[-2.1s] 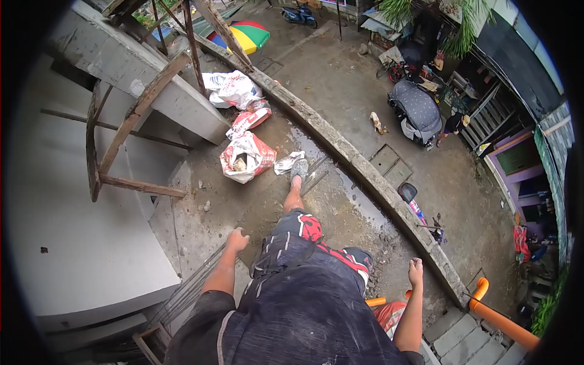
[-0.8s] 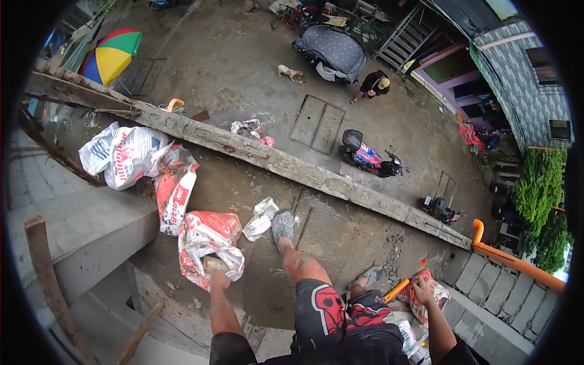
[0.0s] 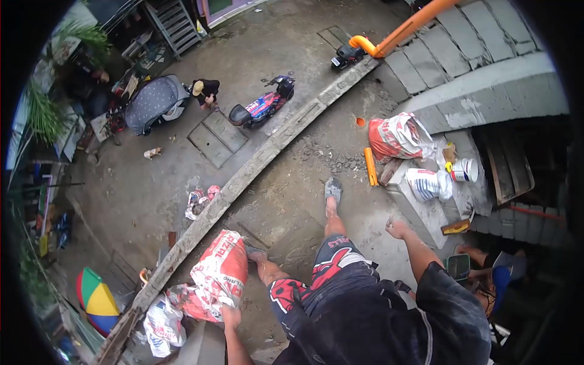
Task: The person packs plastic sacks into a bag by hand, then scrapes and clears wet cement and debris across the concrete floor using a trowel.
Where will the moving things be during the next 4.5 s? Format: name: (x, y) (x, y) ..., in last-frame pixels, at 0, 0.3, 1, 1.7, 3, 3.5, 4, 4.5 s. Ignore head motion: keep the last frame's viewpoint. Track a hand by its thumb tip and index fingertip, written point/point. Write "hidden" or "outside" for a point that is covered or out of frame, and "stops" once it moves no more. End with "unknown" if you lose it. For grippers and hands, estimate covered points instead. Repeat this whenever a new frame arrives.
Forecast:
open red and white cement sack holding debris: (220, 272) (275, 214) (357, 139) (348, 144) (345, 141) (329, 149) (360, 152) (375, 164)
short orange pipe: (370, 166) (370, 166) (370, 166) (398, 169) (415, 133) stops
left hand: (235, 309)/(230, 304) (287, 241)/(281, 235) (367, 147)/(364, 145) (362, 154)/(363, 153) (341, 134)/(342, 132) (337, 136)/(338, 133) (381, 145)/(382, 141) (400, 171)/(395, 170)
right hand: (386, 229)/(389, 225) (390, 228)/(391, 225) (374, 189)/(378, 183) (398, 176)/(409, 174) (380, 145)/(378, 146) (366, 157)/(362, 157) (399, 152)/(395, 149) (408, 160)/(408, 161)

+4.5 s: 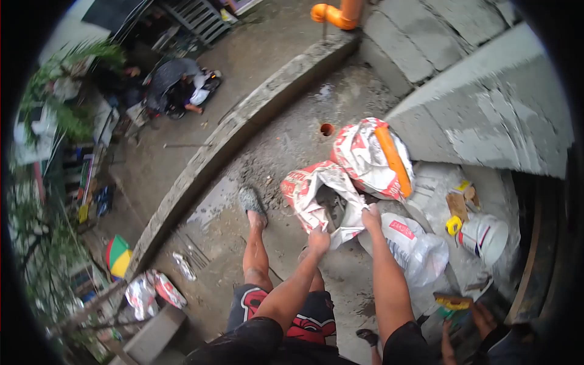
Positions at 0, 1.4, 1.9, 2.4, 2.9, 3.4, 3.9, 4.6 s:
open red and white cement sack holding debris: (324, 201) (311, 196) stops
left hand: (323, 233)/(322, 226) (304, 342)/(305, 342) (361, 336)/(363, 331) (402, 319)/(404, 312) (375, 338)/(377, 333) (359, 334)/(362, 332) (228, 346)/(233, 343) (143, 313)/(145, 312)
right hand: (363, 208)/(368, 208) (258, 234)/(249, 228) (229, 288)/(229, 286) (309, 347)/(308, 344) (277, 300)/(277, 293) (205, 268)/(207, 262) (197, 251)/(202, 241) (147, 281)/(142, 274)

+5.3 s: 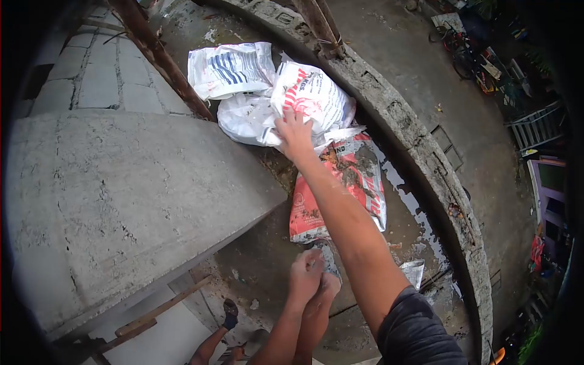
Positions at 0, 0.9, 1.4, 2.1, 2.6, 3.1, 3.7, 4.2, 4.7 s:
white skim coat sack with red and blue lettering: (312, 100) (370, 198) (367, 194) (385, 168) (357, 157) (361, 160) (347, 139) (414, 204) (466, 243)
crumpled white sack with clear plastic liner: (245, 119) (248, 97) (263, 108) (308, 134) (301, 149) (307, 158) (282, 176) (393, 265) (430, 284)
flat red and white cement sack: (338, 190) (338, 190) (338, 190) (327, 213) (342, 215) (343, 218) (359, 218) (391, 210) (409, 238)
small white plastic wrapper: (412, 274) (412, 274) (412, 274) (412, 274) (412, 274) (387, 280) (428, 263) (453, 269) hidden
left hand: (319, 259)/(318, 255) (233, 104)/(224, 91) (272, 121)/(265, 113) (344, 160)/(332, 135) (340, 180)/(327, 159) (345, 189)/(339, 172) (342, 207)/(330, 188) (426, 260)/(423, 250) (457, 296)/(455, 286)
right hand: (280, 140)/(278, 121) (378, 230)/(379, 225) (367, 223)/(370, 218) (360, 188)/(370, 181) (364, 226)/(371, 211) (400, 275)/(408, 265) (439, 284)/(447, 276) (409, 295)/(438, 263) (457, 290)/(470, 285)

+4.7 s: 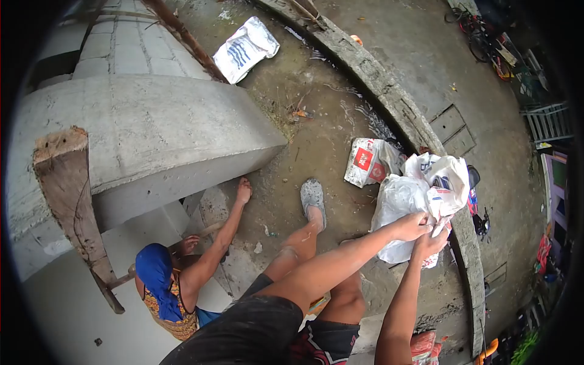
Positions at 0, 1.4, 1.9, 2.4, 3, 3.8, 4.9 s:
white skim coat sack with red and blue lettering: (440, 182) (429, 196) (447, 286) outside outside outside outside
crumpled white sack with clear plastic liner: (400, 212) (397, 210) (411, 304) outside outside outside outside
flat red and white cement sack: (372, 162) (373, 162) (417, 217) (452, 338) outside outside outside
folded white sack with blue stripes: (245, 50) (255, 44) (279, 62) (315, 107) (306, 145) (424, 253) (464, 322)
left hand: (427, 227)/(427, 219) (255, 56)/(253, 57) (264, 80)/(261, 79) (288, 130)/(285, 123) (280, 186)/(283, 167) (412, 304)/(421, 278) outside/(464, 359)
right hand: (428, 224)/(443, 223) (424, 222)/(439, 222) (434, 315)/(443, 320) outside outside outside outside

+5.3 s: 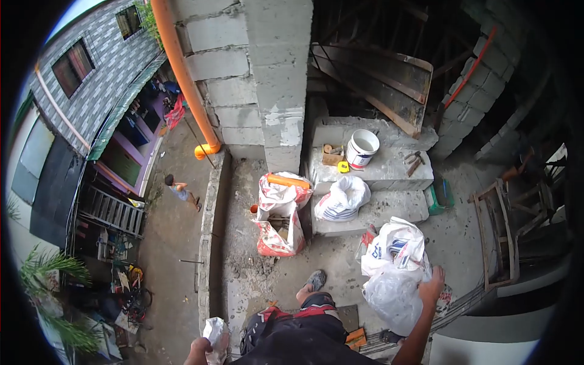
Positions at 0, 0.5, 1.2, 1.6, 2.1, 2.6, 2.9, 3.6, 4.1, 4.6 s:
white skim coat sack with red and blue lettering: (396, 245) (441, 209) (447, 130) (400, 2) outside (311, 29) (289, 48) hidden hidden hidden
crumpled white sack with clear plastic liner: (396, 297) (445, 259) (462, 176) (428, 55) (352, 24) (313, 56) (304, 68) hidden hidden hidden
flat red and white cement sack: (368, 239) (423, 192) (404, 140) (354, 63) (342, 41) (351, 35) (340, 39) (346, 9) hidden hidden
folded white sack with blue stripes: (215, 338) (274, 217) (313, 81) (309, 94) (309, 94) (309, 94) (309, 94) (309, 94) hidden hidden
left hand: (209, 351)/(208, 348) (276, 228)/(277, 229) (336, 81)/(334, 73) outside outside (316, 4)/outside (314, 13)/outside outside (341, 89)/(332, 69) (385, 333)/(383, 340)
right hand: (427, 280)/(432, 273) (470, 244)/(476, 235) (484, 150)/(490, 148) (442, 27)/(439, 21) (364, 5)/(365, 0) (327, 48)/(333, 46) (299, 62)/(303, 58) (328, 108)/(328, 105) (386, 177)/(383, 176) (384, 179)/(387, 180)

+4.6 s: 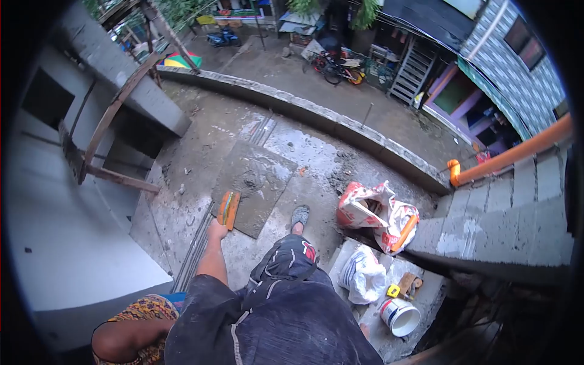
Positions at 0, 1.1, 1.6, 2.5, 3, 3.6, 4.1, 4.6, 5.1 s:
left hand: (224, 225)/(218, 221) (267, 235)/(264, 239) (334, 251)/(334, 257) (269, 233)/(268, 235) (265, 220)/(263, 220) (273, 231)/(273, 233) (304, 236)/(305, 242) (291, 281)/(293, 281) (337, 257)/(341, 255)
right hand: (362, 322)/(359, 324) (350, 150)/(353, 152) (282, 130)/(273, 130) (288, 141)/(288, 139) (243, 179)/(238, 175) (271, 163)/(270, 160) (284, 131)/(283, 131) (262, 154)/(262, 156) (273, 184)/(273, 185)

